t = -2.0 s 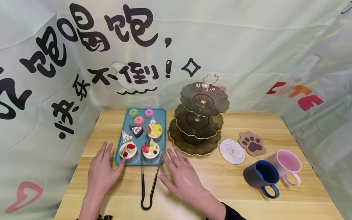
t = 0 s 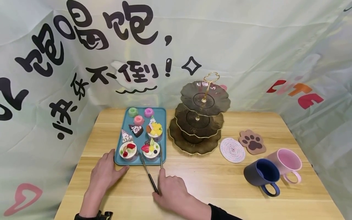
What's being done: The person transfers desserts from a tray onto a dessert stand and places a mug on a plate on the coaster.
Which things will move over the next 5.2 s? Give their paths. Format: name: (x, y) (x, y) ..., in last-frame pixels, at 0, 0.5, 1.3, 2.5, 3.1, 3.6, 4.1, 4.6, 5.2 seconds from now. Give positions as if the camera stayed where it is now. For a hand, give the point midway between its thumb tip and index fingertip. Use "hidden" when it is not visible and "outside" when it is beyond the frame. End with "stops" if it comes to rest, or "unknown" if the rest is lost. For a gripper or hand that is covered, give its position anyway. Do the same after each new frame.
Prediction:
metal tongs with black handle: (155, 175) (164, 173) (166, 171) (169, 168) (171, 167) (184, 161) (197, 159) (200, 152) (199, 145)
mixed fruit cupcake with blueberry: (151, 151) (151, 151) (151, 151) (151, 151) (151, 151) (165, 143) (180, 139) (184, 132) (186, 130)
right hand: (164, 186) (177, 182) (176, 180) (178, 172) (180, 171) (193, 166) (206, 163) (208, 158) (208, 152)

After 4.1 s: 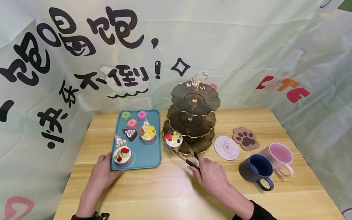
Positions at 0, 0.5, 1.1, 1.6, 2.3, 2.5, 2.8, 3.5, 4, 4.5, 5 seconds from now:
metal tongs with black handle: (191, 159) (193, 151) (192, 145) (194, 147) (206, 166) (198, 166) (182, 163) (163, 150) (161, 148) (163, 152) (177, 159)
mixed fruit cupcake with blueberry: (174, 140) (177, 133) (179, 131) stops
yellow mango cupcake: (148, 133) (148, 133) (148, 133) (148, 133) (148, 133) (148, 133) (148, 133) (148, 133) (147, 134) (146, 138) (158, 143)
right hand: (201, 163) (202, 157) (201, 151) (203, 153) (214, 170) (207, 169) (191, 166) (173, 155) (170, 153) (172, 153) (186, 161)

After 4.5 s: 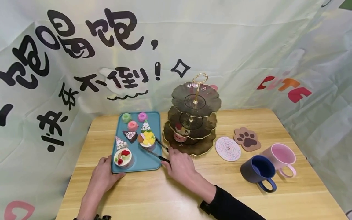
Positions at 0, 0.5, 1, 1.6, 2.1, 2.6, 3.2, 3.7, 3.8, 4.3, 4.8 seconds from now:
metal tongs with black handle: (163, 153) (178, 161) (203, 165) (221, 162) (219, 150) (215, 142) (213, 141) (221, 150) (223, 155) (200, 176) (164, 173)
yellow mango cupcake: (147, 140) (159, 145) (183, 147) (203, 144) (205, 135) (201, 128) (198, 125) stops
right hand: (173, 155) (187, 163) (211, 168) (230, 165) (229, 153) (224, 145) (221, 145) (231, 154) (234, 160) (207, 177) (172, 175)

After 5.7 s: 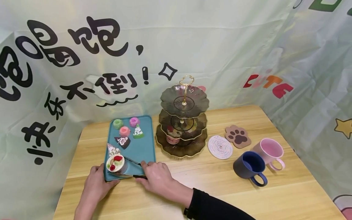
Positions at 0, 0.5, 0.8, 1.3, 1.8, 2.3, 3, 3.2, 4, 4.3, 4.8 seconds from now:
metal tongs with black handle: (137, 171) (142, 169) (153, 169) (181, 165) (201, 161) (206, 156) (204, 152) (205, 153) (201, 169) (178, 162) (154, 150)
cream cupcake with red berries: (115, 164) (121, 162) (131, 159) (160, 151) (181, 146) (188, 142) stops
right hand: (146, 170) (150, 169) (162, 170) (189, 164) (208, 163) (214, 160) (212, 157) (213, 157) (209, 174) (186, 162) (164, 152)

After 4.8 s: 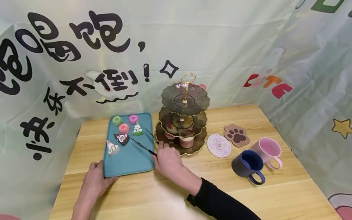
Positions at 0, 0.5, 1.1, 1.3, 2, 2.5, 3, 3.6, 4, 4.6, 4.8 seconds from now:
metal tongs with black handle: (153, 147) (149, 144) (149, 142) (149, 142) (167, 144) (200, 146) (210, 137) (205, 127) (204, 127) (211, 132) (214, 136)
green cake slice: (137, 130) (137, 130) (137, 130) (137, 130) (149, 126) (179, 124) (193, 120) (192, 118) (192, 118) (189, 116) (189, 116)
right hand: (164, 150) (158, 145) (157, 144) (157, 143) (175, 147) (208, 147) (219, 143) (214, 131) (214, 131) (220, 138) (223, 143)

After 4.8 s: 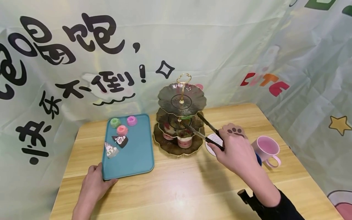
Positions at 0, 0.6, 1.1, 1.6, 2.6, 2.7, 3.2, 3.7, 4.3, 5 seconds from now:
metal tongs with black handle: (211, 136) (185, 153) (150, 155) (141, 150) (138, 149) (138, 149) (146, 147) (172, 138) (189, 133) (188, 131)
chocolate cake slice: (120, 141) (120, 141) (120, 141) (120, 141) (121, 140) (121, 140) (125, 135) (150, 121) (170, 116) (169, 115)
right hand: (220, 143) (193, 153) (160, 155) (151, 151) (147, 152) (147, 152) (154, 149) (180, 141) (198, 135) (196, 133)

